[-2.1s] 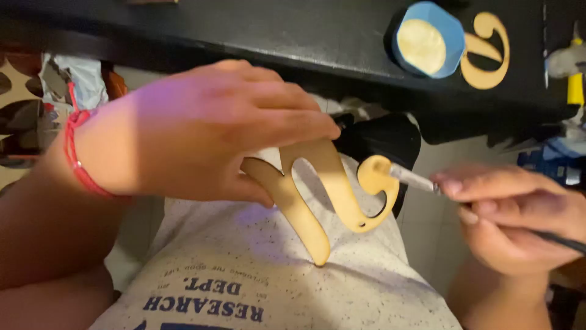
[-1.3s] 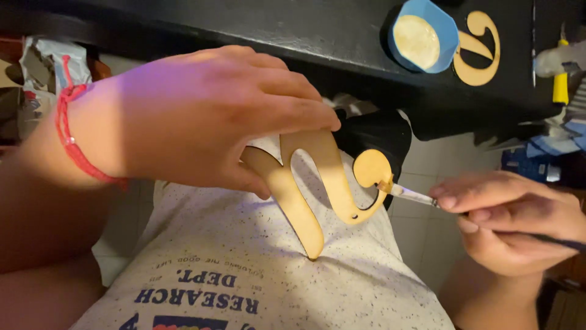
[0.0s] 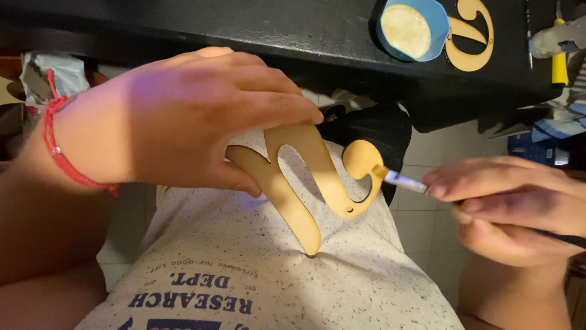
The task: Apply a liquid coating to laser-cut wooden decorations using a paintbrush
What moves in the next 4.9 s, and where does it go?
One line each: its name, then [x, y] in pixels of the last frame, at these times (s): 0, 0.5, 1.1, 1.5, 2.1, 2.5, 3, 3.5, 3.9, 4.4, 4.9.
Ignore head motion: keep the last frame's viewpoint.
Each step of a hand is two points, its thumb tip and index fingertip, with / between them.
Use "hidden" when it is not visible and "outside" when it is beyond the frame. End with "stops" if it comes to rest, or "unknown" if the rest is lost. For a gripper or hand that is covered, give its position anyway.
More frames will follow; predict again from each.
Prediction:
wooden letter n cutout: [313, 154] [312, 156] [315, 156] [316, 156] [313, 156] [310, 154] [306, 155] [295, 156] [288, 153] [275, 33] [277, 10]
black-handled paintbrush: [494, 213] [506, 173] [500, 142] [492, 135] [473, 163] [487, 178] [499, 221] [459, 249] [445, 249] [437, 121] [373, 62]
left hand: [273, 197]/[315, 120] [268, 195]/[315, 122] [269, 180]/[315, 122] [273, 189]/[317, 121] [271, 195]/[313, 124] [273, 194]/[311, 119] [268, 193]/[302, 121] [256, 197]/[283, 118] [255, 199]/[275, 115] [268, 93]/[248, 13] [269, 74]/outside
right hand: [451, 214]/[467, 212] [489, 177]/[501, 176] [485, 141]/[514, 132] [476, 140]/[504, 130] [447, 175]/[457, 158] [470, 187]/[485, 177] [481, 218]/[501, 223] [418, 237]/[437, 235] [403, 237]/[430, 238] [406, 92]/[416, 94] [345, 42]/[350, 43]

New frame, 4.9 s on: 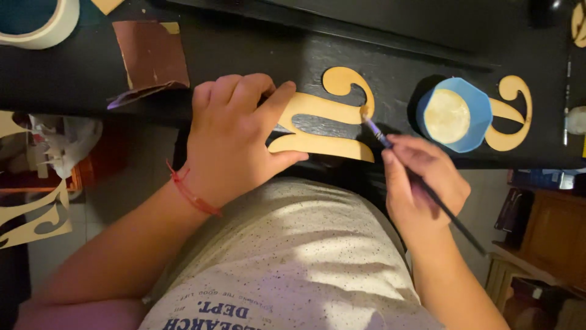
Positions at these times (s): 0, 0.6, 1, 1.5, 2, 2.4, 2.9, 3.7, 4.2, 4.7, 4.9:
wooden letter n cutout: [316, 108] [319, 102] [319, 94] [317, 93] [317, 93] [318, 92] [318, 94] [321, 100] [327, 119] [364, 195] [391, 235]
black-handled paintbrush: [419, 182] [418, 177] [433, 150] [420, 186] [414, 178] [423, 173] [426, 171] [443, 171] [449, 192] [550, 268] [531, 242]
left hand: [302, 165]/[291, 90] [316, 142]/[289, 83] [313, 137]/[288, 82] [309, 132]/[288, 83] [314, 133]/[288, 82] [312, 131]/[287, 82] [316, 129]/[289, 82] [313, 127]/[289, 86] [312, 152]/[291, 103] [347, 242]/[317, 169] [367, 288]/[340, 206]
right hand: [388, 151]/[395, 156] [390, 149]/[395, 157] [404, 131]/[410, 138] [397, 168]/[401, 174] [383, 154]/[390, 164] [391, 145]/[394, 156] [398, 145]/[402, 148] [434, 167]/[443, 161] [418, 169]/[431, 174] [559, 274]/[567, 282] [547, 251]/[559, 247]

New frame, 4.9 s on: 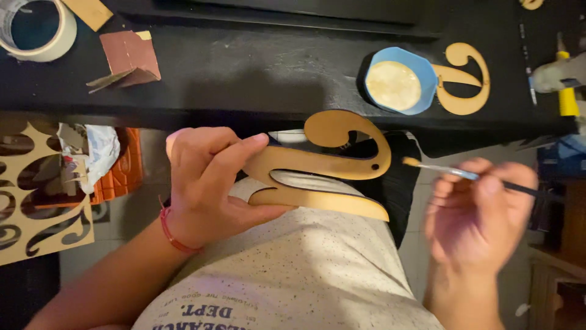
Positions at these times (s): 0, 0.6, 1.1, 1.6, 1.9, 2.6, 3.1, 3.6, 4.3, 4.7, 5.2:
wooden letter n cutout: [311, 162] [324, 197] [331, 200] [348, 189] [347, 177] [356, 172] [352, 179] [357, 211] [360, 215] [360, 218] [307, 144]
black-handled paintbrush: [471, 176] [411, 290] [452, 279] [455, 304] [444, 299] [436, 296] [583, 305] [579, 288] outside [537, 325] outside
left hand: [296, 214]/[262, 139] [328, 246]/[269, 177] [309, 259]/[275, 176] [331, 241]/[286, 169] [341, 231]/[285, 162] [344, 224]/[288, 163] [324, 219]/[283, 171] [331, 256]/[284, 190] [323, 252]/[294, 195] [327, 256]/[295, 201] [285, 186]/[264, 130]
right hand: [484, 181]/[497, 176] [400, 276]/[411, 287] [435, 260]/[456, 281] [427, 271]/[454, 284] [414, 260]/[438, 280] [395, 257]/[414, 261] [550, 284]/outside [528, 229]/[567, 254] [524, 215]/[584, 241] [453, 259]/[486, 279] outside

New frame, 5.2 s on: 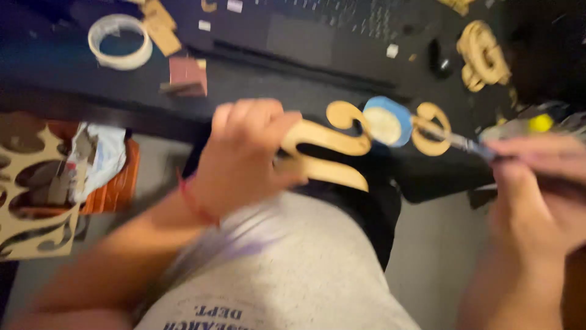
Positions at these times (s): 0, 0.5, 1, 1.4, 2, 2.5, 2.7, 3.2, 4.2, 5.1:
wooden letter n cutout: [324, 138] [288, 122] [284, 117] [283, 115] [286, 117] [288, 118] [288, 119] [300, 106] [303, 104] [288, 99]
black-handled paintbrush: [508, 161] [365, 95] [355, 93] [354, 93] [379, 102] [371, 132] [366, 130] [459, 134] [456, 137] [334, 92]
left hand: [304, 168]/[296, 125] [271, 160]/[275, 108] [271, 149]/[273, 104] [270, 144]/[272, 102] [269, 143]/[271, 104] [270, 148]/[270, 108] [268, 145]/[271, 108] [294, 149]/[281, 94] [275, 143]/[281, 103] [266, 138]/[260, 100]
right hand: [501, 151]/[525, 165] [335, 94]/[340, 94] [324, 101]/[332, 99] [321, 104]/[328, 102] [352, 112]/[356, 113] [344, 123]/[354, 127] [340, 122]/[350, 125] [446, 134]/[451, 132] [454, 127]/[455, 139] [308, 84]/[317, 96]

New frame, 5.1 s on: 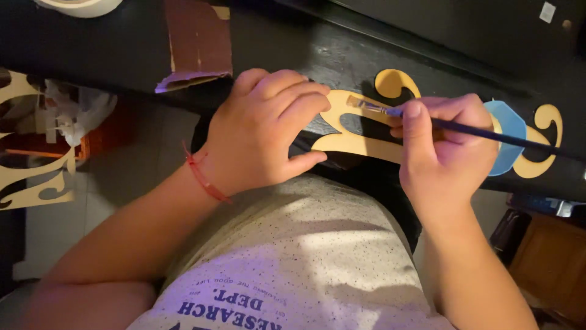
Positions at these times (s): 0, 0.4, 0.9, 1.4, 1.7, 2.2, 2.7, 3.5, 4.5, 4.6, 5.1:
wooden letter n cutout: [368, 110] [361, 104] [360, 105] [359, 106] [359, 106] [358, 104] [356, 104] [362, 111] [327, 143] [326, 140] [326, 132]
black-handled paintbrush: [458, 127] [500, 139] [452, 97] [474, 107] [472, 99] [447, 131] [435, 144] [539, 264] [443, 130] [436, 117] [412, 167]
left hand: [321, 160]/[324, 109] [321, 154]/[308, 118] [320, 156]/[311, 117] [324, 148]/[321, 124] [324, 150]/[321, 125] [319, 155]/[320, 102] [320, 155]/[319, 101] [352, 152]/[355, 162] [289, 157]/[297, 176] [286, 155]/[291, 177] [287, 150]/[289, 173]
right hand: [413, 99]/[422, 120] [452, 107]/[458, 119] [394, 81]/[404, 98] [403, 88]/[412, 100] [432, 74]/[440, 95] [377, 101]/[391, 113] [371, 108]/[383, 120] [534, 279]/[553, 265] [396, 128]/[408, 130] [397, 112]/[412, 114] [375, 148]/[381, 146]

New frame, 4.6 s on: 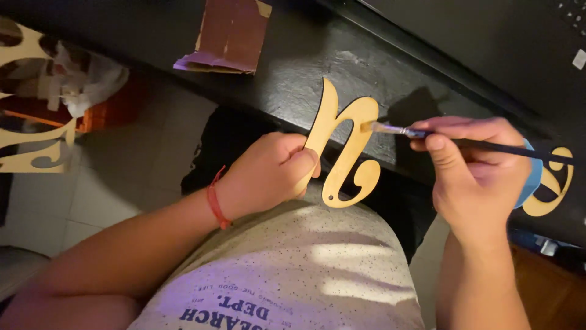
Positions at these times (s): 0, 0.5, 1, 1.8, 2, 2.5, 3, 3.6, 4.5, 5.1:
wooden letter n cutout: [352, 149] [352, 142] [353, 141] [350, 140] [348, 138] [347, 139] [362, 130] [366, 119] [368, 118] [370, 151]
black-handled paintbrush: [469, 143] [440, 190] [458, 134] [443, 140] [439, 188] [401, 223] [454, 233] [438, 220] [459, 169] [475, 165]
left hand: [308, 159]/[310, 182] [310, 154]/[309, 177] [312, 156]/[305, 180] [312, 156]/[299, 179] [310, 154]/[292, 176] [310, 153]/[290, 174] [327, 167]/[292, 179] [328, 156]/[300, 184] [329, 155]/[303, 185] [327, 176]/[295, 196]
right hand: [429, 132]/[444, 137] [403, 165]/[409, 164] [417, 127]/[436, 123] [404, 137]/[419, 136] [401, 165]/[400, 148] [375, 218]/[384, 214] [441, 225]/[416, 204] [407, 226]/[406, 214] [427, 159]/[441, 159] [460, 161]/[463, 158]

